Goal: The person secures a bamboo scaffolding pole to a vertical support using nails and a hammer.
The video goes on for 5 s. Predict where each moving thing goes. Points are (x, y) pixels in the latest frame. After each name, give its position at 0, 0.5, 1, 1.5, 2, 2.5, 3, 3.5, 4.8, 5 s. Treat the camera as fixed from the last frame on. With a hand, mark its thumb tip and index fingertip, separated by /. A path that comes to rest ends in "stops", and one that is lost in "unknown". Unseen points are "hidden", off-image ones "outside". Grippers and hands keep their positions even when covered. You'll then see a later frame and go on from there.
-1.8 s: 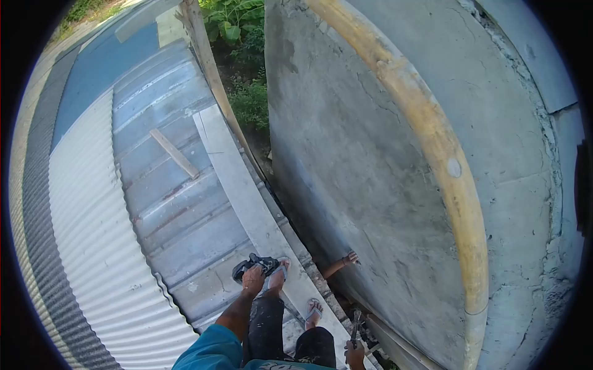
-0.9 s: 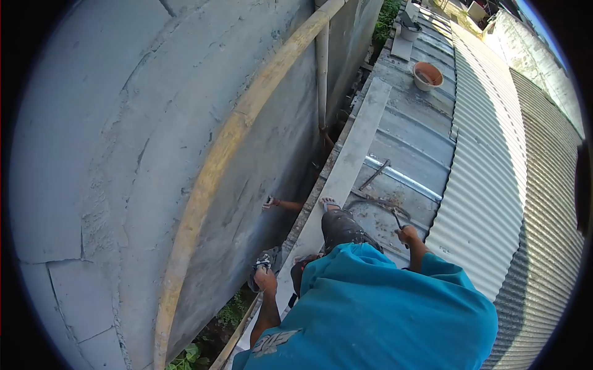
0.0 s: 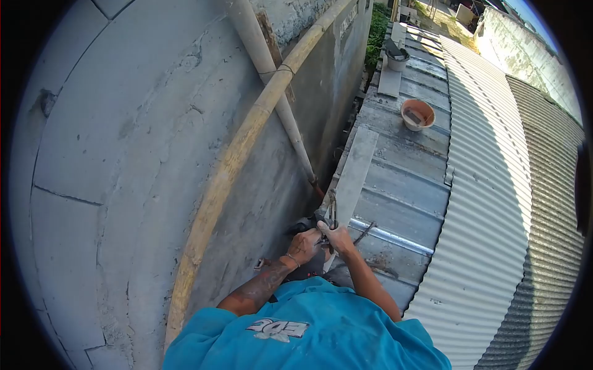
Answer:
black plastic bag: (306, 231) (353, 203) (374, 176) (372, 182) (378, 189) (382, 190) (382, 190) (383, 188) (376, 177) (375, 176)
metal pincers: (333, 211) (374, 187) (395, 164) (387, 172) (391, 178) (404, 188) (395, 210) (397, 190) (391, 181) (391, 181)
left hand: (321, 241)/(319, 238) (341, 170)/(332, 163) (272, 115)/(257, 106) (271, 113)/(256, 108) (281, 117)/(265, 118) (315, 134)/(313, 134) (367, 189)/(365, 184) (374, 187)/(374, 184) (376, 166)/(373, 162) (375, 166)/(374, 162)
right hand: (319, 226)/(329, 231) (361, 200)/(360, 198) (382, 174)/(384, 173) (378, 180)/(380, 179) (382, 187)/(383, 186) (401, 188)/(399, 192) (392, 209)/(395, 211) (391, 189)/(396, 190) (379, 182)/(378, 180) (377, 173)/(377, 171)

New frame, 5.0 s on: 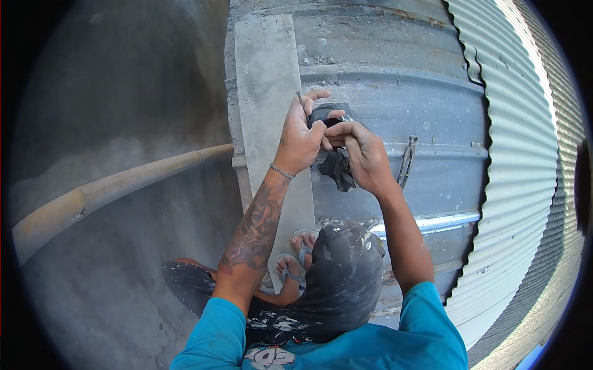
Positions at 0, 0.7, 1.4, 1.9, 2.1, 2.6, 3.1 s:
black plastic bag: (337, 153) (339, 137) (353, 140) (355, 134) (354, 141) (347, 132) (355, 151)
long dark nail: (302, 104) (284, 104) (300, 103) (304, 103) hidden hidden hidden
left hand: (324, 121)/(314, 110) (307, 122)/(298, 113) (320, 120)/(310, 114) (322, 121)/(308, 116) (322, 114)/(310, 120) (362, 143)/(352, 151) (346, 163)/(345, 167)
right hand: (342, 139)/(336, 131) (336, 121)/(335, 116) (354, 120)/(360, 128) (350, 116)/(347, 110) (357, 126)/(357, 124) (391, 137)/(391, 151) (382, 166)/(370, 170)

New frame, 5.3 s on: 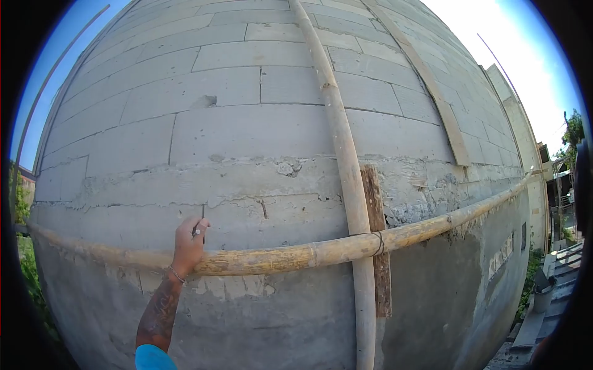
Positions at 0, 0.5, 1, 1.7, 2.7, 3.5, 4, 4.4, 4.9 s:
long dark nail: hidden hidden (206, 221) (206, 225) (199, 226) (192, 223) (274, 223) (326, 225) (382, 224)
long silver nail: hidden hidden (193, 223) (184, 226) hidden hidden (249, 220) (309, 228) (372, 234)

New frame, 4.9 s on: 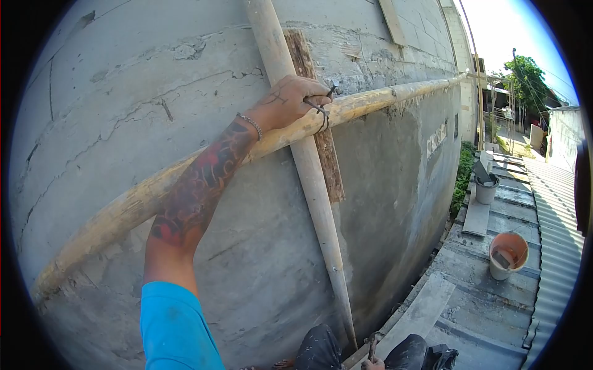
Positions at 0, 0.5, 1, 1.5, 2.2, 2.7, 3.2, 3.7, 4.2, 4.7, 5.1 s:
claw hammer: (372, 348) (402, 231) (435, 130) (385, 142) (386, 137) (424, 139) (439, 158) (432, 113) (511, 154) (504, 167) (504, 160)
long dark nail: (329, 92) (333, 98) (341, 101) (338, 95) (341, 94) (338, 98) (326, 106) stops
long silver nail: (317, 106) (320, 113) (325, 112) (323, 108) (325, 112) (323, 117) (206, 164) (205, 179) (206, 180) stops
left hand: (328, 100)/(321, 96) (330, 104)/(329, 99) (323, 106)/(335, 101) (324, 107)/(332, 100) (327, 104)/(324, 102) (327, 105)/(326, 104) (227, 158)/(185, 155) (202, 183)/(184, 164) (201, 185)/(185, 163) (198, 184)/(184, 160) (194, 183)/(182, 162)
right hand: (366, 360)/(364, 363) (391, 263)/(390, 256) (409, 173)/(397, 180) (379, 174)/(377, 181) (407, 165)/(400, 172) (405, 169)/(397, 182) (428, 203)/(419, 192) (423, 157)/(409, 169) (507, 161)/(477, 151) (531, 181)/(504, 152) (527, 169)/(503, 149)

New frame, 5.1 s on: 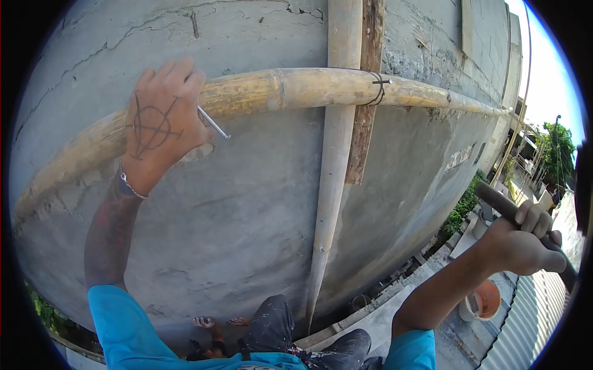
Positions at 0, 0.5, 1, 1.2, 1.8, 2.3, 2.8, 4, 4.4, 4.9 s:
claw hammer: (547, 239) (434, 143) (429, 139) (542, 241) (396, 166) (419, 215) (455, 180) (534, 176) (555, 170) hidden
long silver nail: (213, 122) (211, 121) (210, 119) (211, 121) (202, 127) (148, 85) hidden (198, 105) stops
left hand: (201, 118)/(192, 88) (201, 119)/(194, 85) (201, 120)/(191, 87) (205, 116)/(188, 100) (197, 118)/(195, 84) (182, 58)/(158, 96) (176, 138)/(182, 96) stops
right hand: (558, 260)/(551, 229) (462, 193)/(440, 197) (427, 175)/(411, 193) (555, 260)/(534, 218) (379, 194)/(372, 209) (403, 240)/(399, 243) (420, 164)/(375, 190) (516, 171)/(464, 175) (541, 167)/(495, 174) (572, 190)/(519, 170)

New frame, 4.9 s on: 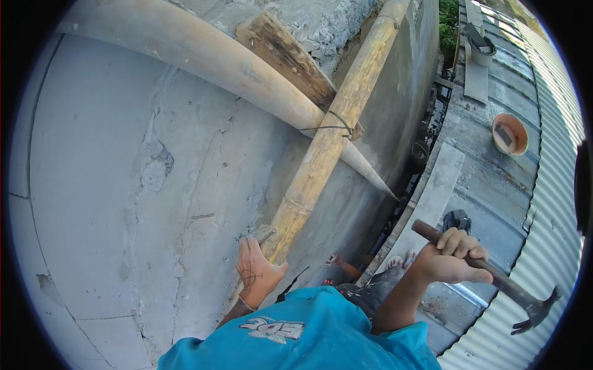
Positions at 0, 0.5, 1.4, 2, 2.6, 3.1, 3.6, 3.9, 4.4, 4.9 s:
claw hammer: (496, 276) (357, 190) (469, 190) (369, 186) (421, 229) (348, 143) (357, 143) (447, 219) (473, 287) (461, 258)
long silver nail: (266, 237) (266, 237) (266, 235) (267, 236) (273, 234) (226, 296) (226, 295) hidden hidden hidden
left hand: (283, 261)/(260, 245) (281, 265)/(258, 249) (284, 265)/(261, 249) (283, 259)/(260, 242) (282, 259)/(258, 241) (234, 296)/(220, 300) (235, 289)/(226, 301) (240, 278)/(236, 288) (234, 288)/(223, 294) (236, 292)/(231, 301)
right hand: (468, 263)/(443, 241) (360, 218)/(356, 228) (433, 214)/(412, 227) (365, 220)/(361, 235) (403, 236)/(402, 248) (307, 161)/(335, 177) (316, 162)/(335, 162) (426, 238)/(436, 246) (449, 299)/(461, 302) (450, 270)/(455, 281)

